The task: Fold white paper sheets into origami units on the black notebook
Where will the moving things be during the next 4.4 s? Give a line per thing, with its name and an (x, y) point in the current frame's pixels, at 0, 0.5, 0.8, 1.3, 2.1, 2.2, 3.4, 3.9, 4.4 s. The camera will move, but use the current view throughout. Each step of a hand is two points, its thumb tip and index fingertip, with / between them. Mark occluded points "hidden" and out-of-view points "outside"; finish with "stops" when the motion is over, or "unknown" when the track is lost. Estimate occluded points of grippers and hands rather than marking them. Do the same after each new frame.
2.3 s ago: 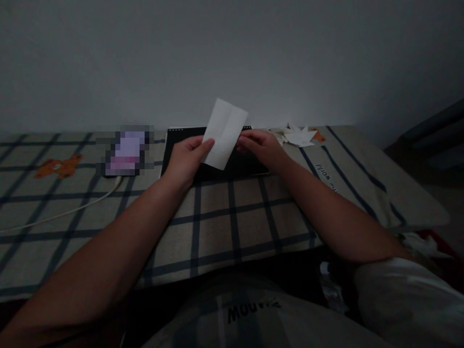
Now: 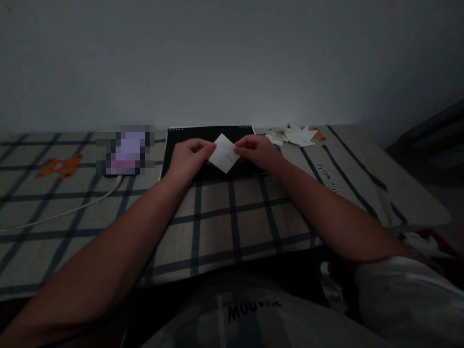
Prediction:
small white folded paper sheet: (224, 154) (227, 155) (226, 156) (229, 160) (226, 161) (225, 160) (227, 168) (226, 168) (230, 172)
left hand: (215, 145)/(214, 149) (221, 150)/(219, 151) (224, 153)/(224, 150) (223, 152)/(224, 155) (221, 152)/(223, 153) (219, 152)/(222, 153) (222, 158)/(227, 154) (222, 160)/(227, 156) (228, 159)/(229, 158)
right hand: (230, 151)/(231, 150) (226, 164)/(222, 147) (229, 161)/(222, 147) (226, 161)/(222, 149) (230, 159)/(223, 157) (231, 159)/(223, 157) (230, 152)/(229, 157) stops

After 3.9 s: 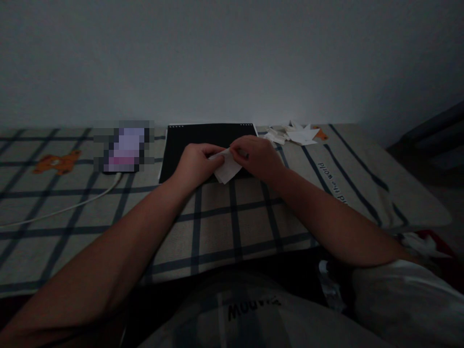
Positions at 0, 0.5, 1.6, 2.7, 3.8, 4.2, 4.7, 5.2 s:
small white folded paper sheet: (227, 166) (230, 171) (227, 166) (227, 173) (226, 166) (229, 152) (230, 157) (233, 154)
left hand: (223, 158)/(228, 154) (229, 157)/(229, 156) (227, 153)/(226, 153) (224, 160)/(224, 163) (222, 156)/(221, 160) (220, 145)/(221, 147) (219, 148)/(221, 154) (223, 152)/(224, 160)
right hand: (231, 151)/(229, 155) (232, 153)/(230, 158) (233, 151)/(231, 151) (231, 158)/(227, 161) (232, 155)/(227, 151) (231, 137)/(235, 137) (232, 144)/(235, 149) (238, 145)/(239, 147)

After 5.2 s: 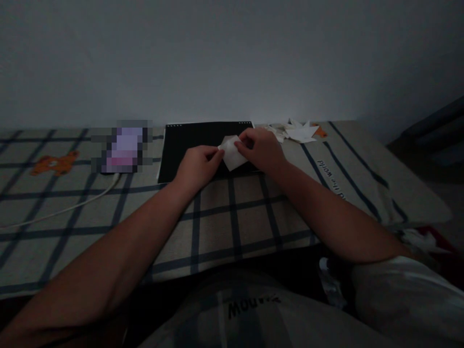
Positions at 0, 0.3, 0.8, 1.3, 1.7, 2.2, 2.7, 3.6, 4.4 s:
left hand: (222, 151)/(223, 159) (234, 165)/(234, 163) (232, 172)/(232, 161) (233, 173)/(232, 160) (237, 176)/(229, 155) (231, 176)/(230, 165) (231, 175)/(231, 163) (232, 180)/(235, 166) (228, 179)/(230, 159)
right hand: (236, 143)/(238, 146) (238, 145)/(238, 147) (237, 149)/(237, 151) (238, 147)/(239, 149) (241, 147)/(238, 143) (243, 144)/(237, 144) (241, 149)/(233, 143) (244, 157)/(238, 151) (242, 154)/(239, 158)

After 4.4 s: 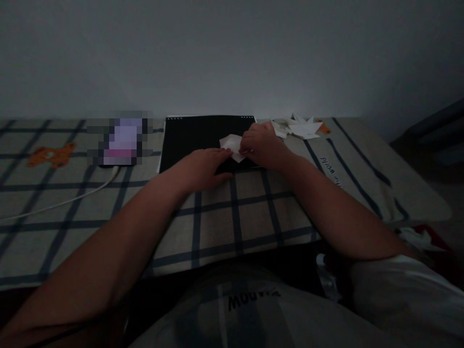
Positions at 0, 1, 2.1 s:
left hand: (229, 174)/(232, 154) (231, 165)/(231, 161) (238, 184)/(239, 161)

